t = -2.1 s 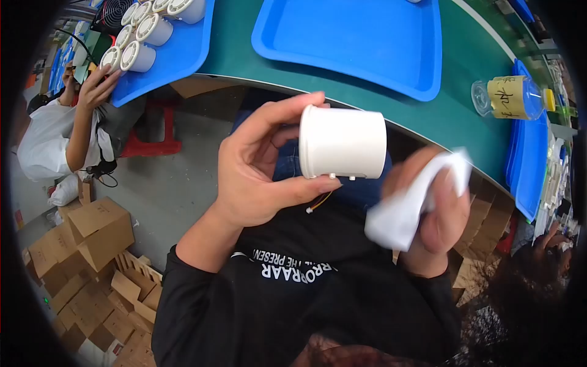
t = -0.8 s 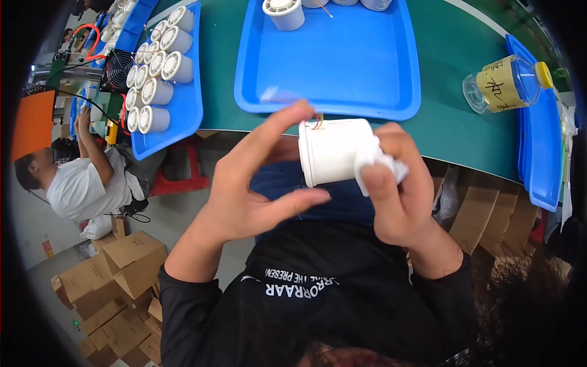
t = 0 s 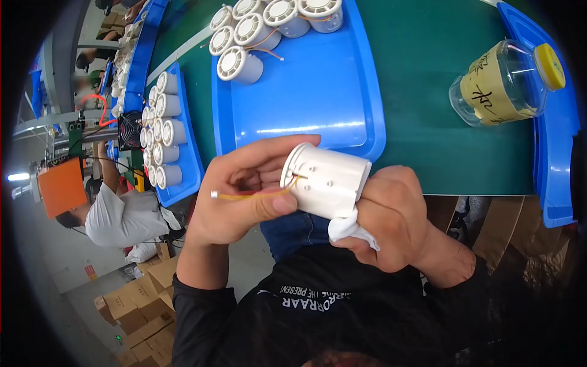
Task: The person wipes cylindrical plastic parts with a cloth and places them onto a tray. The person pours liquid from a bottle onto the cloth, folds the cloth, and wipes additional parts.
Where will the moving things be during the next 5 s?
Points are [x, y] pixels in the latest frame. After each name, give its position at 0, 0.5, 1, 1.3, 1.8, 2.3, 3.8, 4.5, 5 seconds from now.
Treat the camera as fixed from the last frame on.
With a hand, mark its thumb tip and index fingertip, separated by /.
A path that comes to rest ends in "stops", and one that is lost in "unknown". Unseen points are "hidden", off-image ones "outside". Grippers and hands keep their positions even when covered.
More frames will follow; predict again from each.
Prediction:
white wiping cloth: [351, 229] [427, 130] [385, 103] [388, 154] [299, 268] [292, 252] [275, 261] [282, 268] [293, 255]
white cylindrical plastic part: [326, 181] [340, 145] [327, 134] [264, 55] [263, 62] stops
white cylindrical plastic part: [168, 175] [168, 175] [168, 175] [168, 175] [168, 175] [167, 175] [271, 273] [272, 234] [280, 241]
left hand: [297, 208]/[306, 134] [319, 178]/[315, 103] [313, 157]/[302, 93] [265, 70]/[262, 32] [167, 173]/[150, 163] [167, 177]/[153, 169] [260, 289]/[257, 262] [271, 260]/[236, 215] [268, 254]/[244, 230]
right hand: [330, 231]/[346, 205] [466, 109]/[419, 95] [398, 133]/[384, 98] [426, 139]/[392, 131] [288, 237]/[288, 243] [289, 239]/[292, 249] [258, 265]/[266, 265] [293, 269]/[272, 243] [289, 229]/[284, 239]

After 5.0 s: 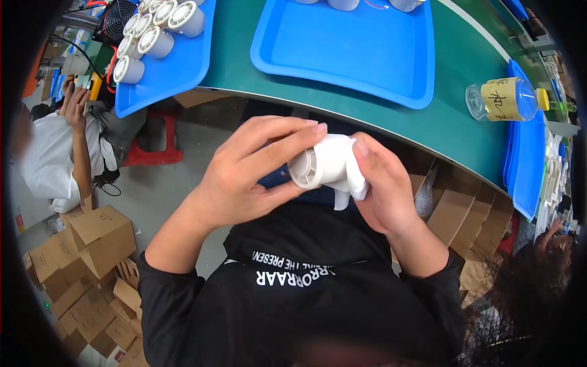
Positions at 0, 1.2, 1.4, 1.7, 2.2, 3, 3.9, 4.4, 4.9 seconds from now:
white wiping cloth: [352, 174] [425, 144] [453, 124] [455, 101] [450, 107] [378, 146] [341, 168] [280, 163] [312, 235]
white cylindrical plastic part: [321, 161] [372, 134] [390, 125] [408, 78] outside stops
white cylindrical plastic part: [128, 71] [128, 71] [128, 71] [128, 71] [128, 71] [135, 85] [301, 145] [281, 168] [317, 201]
left hand: [306, 175]/[320, 121] [346, 153]/[371, 79] [371, 142]/[403, 65] [398, 87]/[435, 34] outside [134, 92]/[116, 80] [291, 172]/[293, 119] [292, 187]/[292, 143] [299, 228]/[308, 163]
right hand: [363, 138]/[340, 154] [459, 114]/[416, 107] [476, 125]/[447, 103] [469, 106]/[445, 86] [476, 113]/[458, 97] [408, 137]/[385, 125] [327, 155]/[322, 159] [290, 196]/[291, 147] [359, 153]/[287, 184]

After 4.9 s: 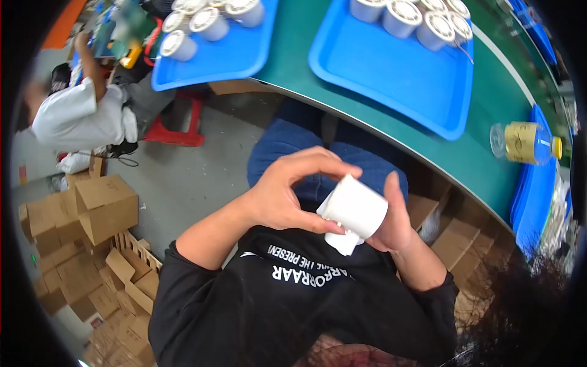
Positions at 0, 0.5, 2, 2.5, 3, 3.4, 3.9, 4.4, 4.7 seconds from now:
white wiping cloth: [341, 239] [414, 188] [438, 172] [485, 157] [490, 141] [493, 148] [485, 150] [455, 165] [373, 159]
white cylindrical plastic part: [354, 207] [378, 159] [406, 161] [433, 150] [457, 79] [457, 47] stops
white cylindrical plastic part: [210, 24] [210, 24] [210, 24] [210, 24] [210, 24] [210, 24] [210, 24] [202, 23] [296, 115]
left hand: [334, 230]/[355, 171] [369, 188]/[362, 125] [391, 172]/[429, 135] [425, 157]/[464, 110] [463, 87]/[491, 68] [465, 56]/[485, 34] [208, 54]/[192, 24] [207, 25]/outside [276, 148]/[277, 90]
right hand: [396, 170]/[325, 188] [446, 195]/[402, 153] [450, 152]/[426, 150] [514, 162]/[489, 137] [505, 150]/[489, 135] [510, 154]/[490, 142] [507, 151]/[487, 142] [487, 162]/[463, 152] [405, 141]/[381, 142]

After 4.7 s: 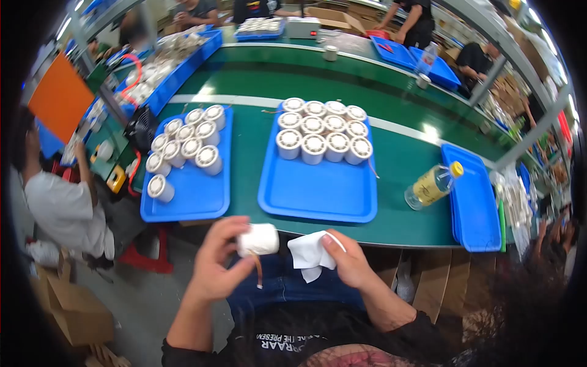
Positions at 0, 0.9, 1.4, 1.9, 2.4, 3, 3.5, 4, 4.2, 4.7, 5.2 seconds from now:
white wiping cloth: [312, 254] [293, 241] [314, 257] [334, 272] [317, 261] [343, 262] [345, 259] [355, 243] [362, 240] [350, 226] [385, 207]
white cylindrical plastic part: [258, 239] [279, 257] [285, 288] [302, 255] [302, 256] [324, 261] [326, 258] [322, 252] [325, 248] [331, 243] [286, 173]
left hand: [251, 260]/[246, 227] [276, 274]/[268, 245] [276, 303]/[281, 273] [299, 276]/[284, 235] [302, 275]/[287, 238] [317, 282]/[312, 239] [317, 266]/[314, 236] [306, 267]/[314, 229] [313, 262]/[317, 222] [323, 254]/[330, 214] [287, 184]/[294, 153]
right hand: [328, 236]/[315, 242] [295, 263]/[291, 240] [287, 266]/[272, 271] [354, 252]/[331, 256] [325, 264]/[310, 256] [330, 274]/[336, 261] [335, 266]/[342, 258] [370, 219]/[340, 224] [393, 222]/[356, 219] [352, 245]/[346, 224] [406, 198]/[390, 196]

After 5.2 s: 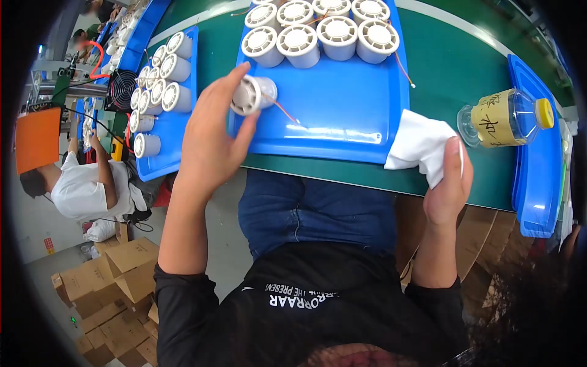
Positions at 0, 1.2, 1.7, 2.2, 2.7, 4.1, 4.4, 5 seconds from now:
white wiping cloth: [421, 144] [410, 154] [415, 153] [300, 245] [297, 249] [301, 298] [375, 215] [340, 247]
white cylindrical plastic part: [253, 95] [265, 76] stops
white cylindrical plastic part: [176, 97] [174, 103] [172, 135] [274, 227] [276, 219] [314, 253] [316, 221] [323, 225]
left hand: [250, 114]/[244, 66] [175, 109]/[156, 104] [171, 142]/[153, 133] [261, 264]/[212, 239] [248, 239]/[260, 202] [288, 279]/[283, 227] [296, 262]/[275, 200] [302, 267]/[291, 207]
right hand: [457, 137]/[431, 125] [442, 140]/[420, 137] [449, 140]/[423, 132] [288, 222]/[279, 227] [281, 251]/[285, 240] [363, 241]/[284, 261] [386, 225]/[377, 196] [326, 259]/[328, 228]

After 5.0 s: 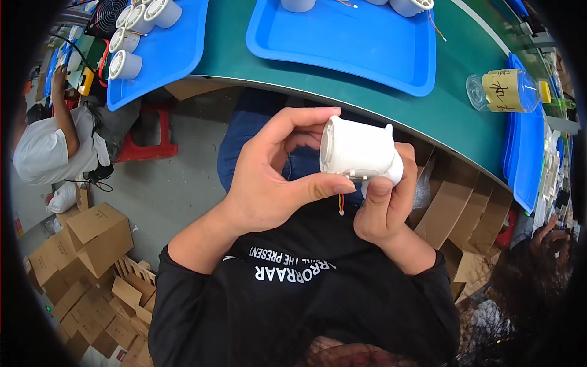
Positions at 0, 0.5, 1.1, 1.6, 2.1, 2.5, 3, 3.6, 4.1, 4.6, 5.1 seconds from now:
white wiping cloth: [389, 167] [406, 145] [377, 156] [380, 153] [389, 163] [405, 132] [383, 101] [445, 86] [445, 83] [461, 102] [167, 246]
white cylindrical plastic part: [356, 149] [372, 134] [352, 143] [350, 144] [356, 147] [350, 137] [353, 119] outside outside stops
white cylindrical plastic part: [125, 65] [125, 65] [125, 65] [125, 65] [125, 65] [125, 65] [125, 65] [125, 65] [125, 65] [154, 28] [154, 28]
left hand: [349, 190]/[337, 112] [363, 171]/[356, 97] [330, 167]/[352, 105] [333, 174]/[340, 100] [339, 179]/[343, 109] [317, 155]/[346, 108] [352, 130]/[360, 51] outside [129, 63]/[111, 56] [247, 91]/[246, 67] [401, 206]/[395, 216]
right hand: [375, 181]/[369, 148] [410, 154]/[388, 130] [398, 130]/[368, 138] [381, 152]/[365, 149] [376, 162]/[373, 153] [441, 106]/[392, 90] [395, 136]/[400, 94] [462, 101]/[450, 82] [467, 96]/[449, 82] [482, 135]/[462, 99] [182, 264]/[170, 245]

